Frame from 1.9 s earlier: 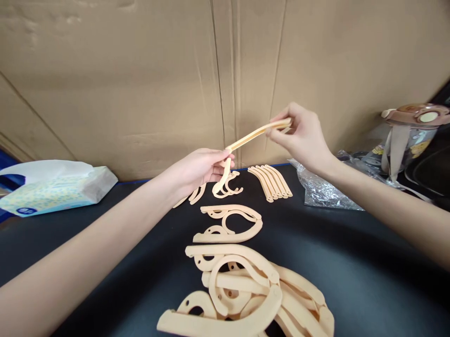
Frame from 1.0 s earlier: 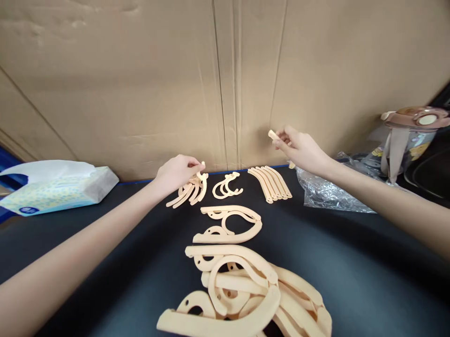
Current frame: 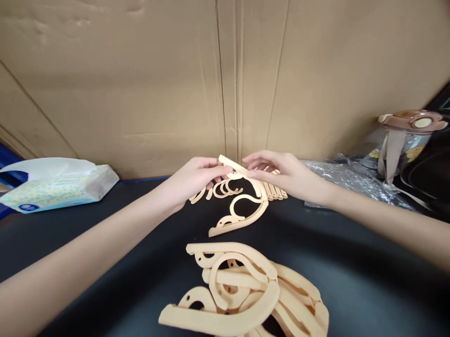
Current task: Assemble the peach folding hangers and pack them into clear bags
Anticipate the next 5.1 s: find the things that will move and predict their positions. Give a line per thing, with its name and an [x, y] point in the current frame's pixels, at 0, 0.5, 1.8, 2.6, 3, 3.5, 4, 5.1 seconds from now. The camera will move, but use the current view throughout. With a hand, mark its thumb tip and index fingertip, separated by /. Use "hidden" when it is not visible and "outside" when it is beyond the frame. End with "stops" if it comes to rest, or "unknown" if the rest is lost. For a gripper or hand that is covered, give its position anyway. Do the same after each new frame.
peach folding hanger: [243, 198] [280, 198] [223, 160] [210, 181] [227, 201] [252, 227] [231, 197] [286, 165]
left hand: [234, 171]/[235, 176] [222, 152]/[220, 172] [220, 198]/[237, 166] [230, 164]/[218, 182] [222, 170]/[219, 178] [241, 204]/[223, 207] [234, 160]/[240, 190] [252, 164]/[247, 176]
right hand: [249, 173]/[244, 166] [238, 157]/[238, 163] [247, 166]/[244, 152] [282, 167]/[283, 170] [262, 159]/[272, 171] [246, 213]/[250, 206] [246, 200]/[248, 202] [260, 151]/[256, 162]

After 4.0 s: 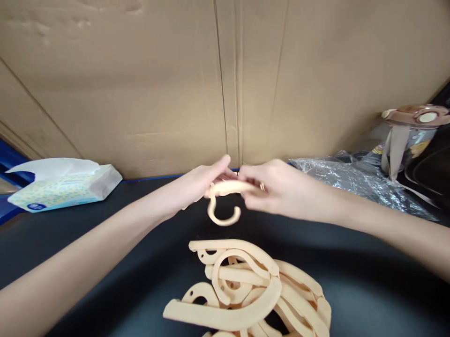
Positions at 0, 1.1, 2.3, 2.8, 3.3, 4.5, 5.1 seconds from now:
peach folding hanger: [232, 194] [287, 162] [240, 165] [289, 144] [288, 172] hidden hidden
peach folding hanger: [231, 283] [231, 283] [231, 283] [231, 283] [231, 283] [237, 261] [294, 204]
left hand: [235, 158]/[241, 187] [253, 162]/[248, 173] [241, 152]/[244, 173] [202, 160]/[201, 173] [191, 178]/[187, 177] [215, 174]/[213, 205] [243, 161]/[238, 175]
right hand: [247, 197]/[250, 199] [261, 148]/[257, 160] [253, 168]/[252, 172] [282, 138]/[284, 140] [298, 178]/[293, 183] [225, 221]/[233, 224] [255, 161]/[254, 163]

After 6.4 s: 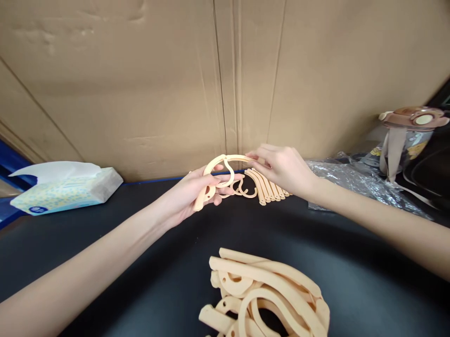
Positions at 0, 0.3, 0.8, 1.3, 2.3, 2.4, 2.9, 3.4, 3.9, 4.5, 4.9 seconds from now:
peach folding hanger: [224, 172] [224, 183] [215, 190] [216, 200] [248, 162] [248, 160] [274, 180] [277, 166] [247, 158] [280, 153] [272, 180]
left hand: [228, 181]/[230, 172] [230, 191]/[229, 181] [236, 187]/[235, 186] [231, 172]/[227, 188] [235, 150]/[231, 166] [236, 152]/[234, 168] [241, 165]/[237, 179] [235, 159]/[232, 170] [237, 161]/[238, 171] [214, 165]/[208, 180] [204, 175]/[198, 170]
right hand: [251, 161]/[250, 161] [253, 168]/[250, 177] [288, 165]/[284, 163] [288, 170]/[283, 168] [254, 150]/[251, 151] [257, 148]/[253, 150] [262, 167]/[258, 167] [284, 123]/[284, 124] [261, 156]/[265, 159] [270, 139]/[269, 149] [270, 181]/[267, 185]

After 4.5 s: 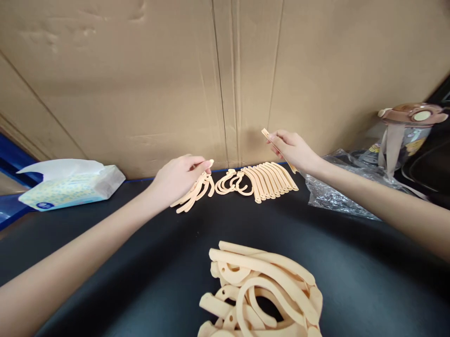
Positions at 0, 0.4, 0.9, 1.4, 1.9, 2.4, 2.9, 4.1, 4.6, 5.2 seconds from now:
peach folding hanger: [278, 150] [270, 176] hidden hidden hidden hidden hidden hidden hidden hidden
peach folding hanger: [266, 278] [266, 278] [266, 278] [266, 278] [267, 279] [285, 218] [302, 172] [221, 184] [206, 200] [247, 157]
peach hanger arm: hidden hidden hidden hidden hidden hidden hidden [257, 154] [268, 171] hidden
left hand: [213, 162]/[207, 176] [204, 172]/[198, 167] [262, 203]/[256, 188] [262, 199]/[258, 188] [242, 190]/[239, 208] [239, 167]/[240, 177] [216, 154]/[213, 170] [231, 199]/[234, 196] [224, 161]/[218, 186] [224, 153]/[224, 165]
right hand: [268, 136]/[267, 146] [268, 177]/[265, 181] [287, 167]/[287, 173] [288, 173]/[288, 178] [248, 255]/[254, 256] [247, 170]/[251, 174] [252, 141]/[249, 151] [257, 153]/[256, 164] [264, 170]/[262, 170] [242, 151]/[242, 153]

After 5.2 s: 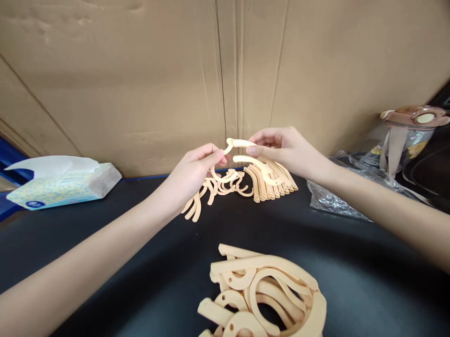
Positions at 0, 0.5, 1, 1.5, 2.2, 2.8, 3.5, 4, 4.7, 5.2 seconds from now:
peach folding hanger: [250, 157] [300, 184] [252, 152] [241, 148] [268, 148] [276, 174] hidden hidden hidden hidden
peach folding hanger: [267, 294] [267, 294] [267, 294] [267, 294] [267, 294] [267, 294] [264, 239] [296, 205] [238, 163] [225, 177]
left hand: [226, 152]/[226, 165] [243, 163]/[240, 176] [236, 148]/[240, 172] [244, 173]/[235, 182] [222, 157]/[216, 171] [244, 263]/[237, 231] [253, 173]/[249, 184] [236, 156]/[230, 173] [236, 161]/[243, 167] [230, 189]/[237, 173]
right hand: [245, 151]/[244, 152] [257, 152]/[258, 165] [278, 121]/[277, 124] [253, 152]/[256, 153] [264, 139]/[257, 151] [282, 175]/[274, 175] [248, 183]/[240, 170] [259, 159]/[257, 168] [278, 132]/[279, 132] [257, 157]/[259, 153]

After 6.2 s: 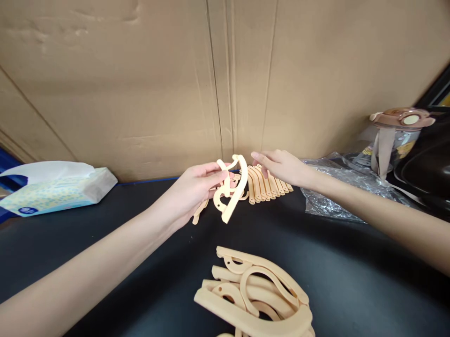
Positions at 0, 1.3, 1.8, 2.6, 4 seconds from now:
peach folding hanger: [232, 187] [293, 189] [257, 177] [246, 158] hidden
peach folding hanger: [257, 292] [257, 292] [257, 292] [257, 292] [255, 276]
left hand: [237, 173]/[239, 173] [240, 154]/[236, 175] [239, 161]/[233, 178] [235, 164]/[235, 171] [225, 259]/[222, 253]
right hand: [252, 155]/[254, 171] [257, 148]/[253, 165] [274, 137]/[274, 122] [256, 155]/[249, 156] unknown

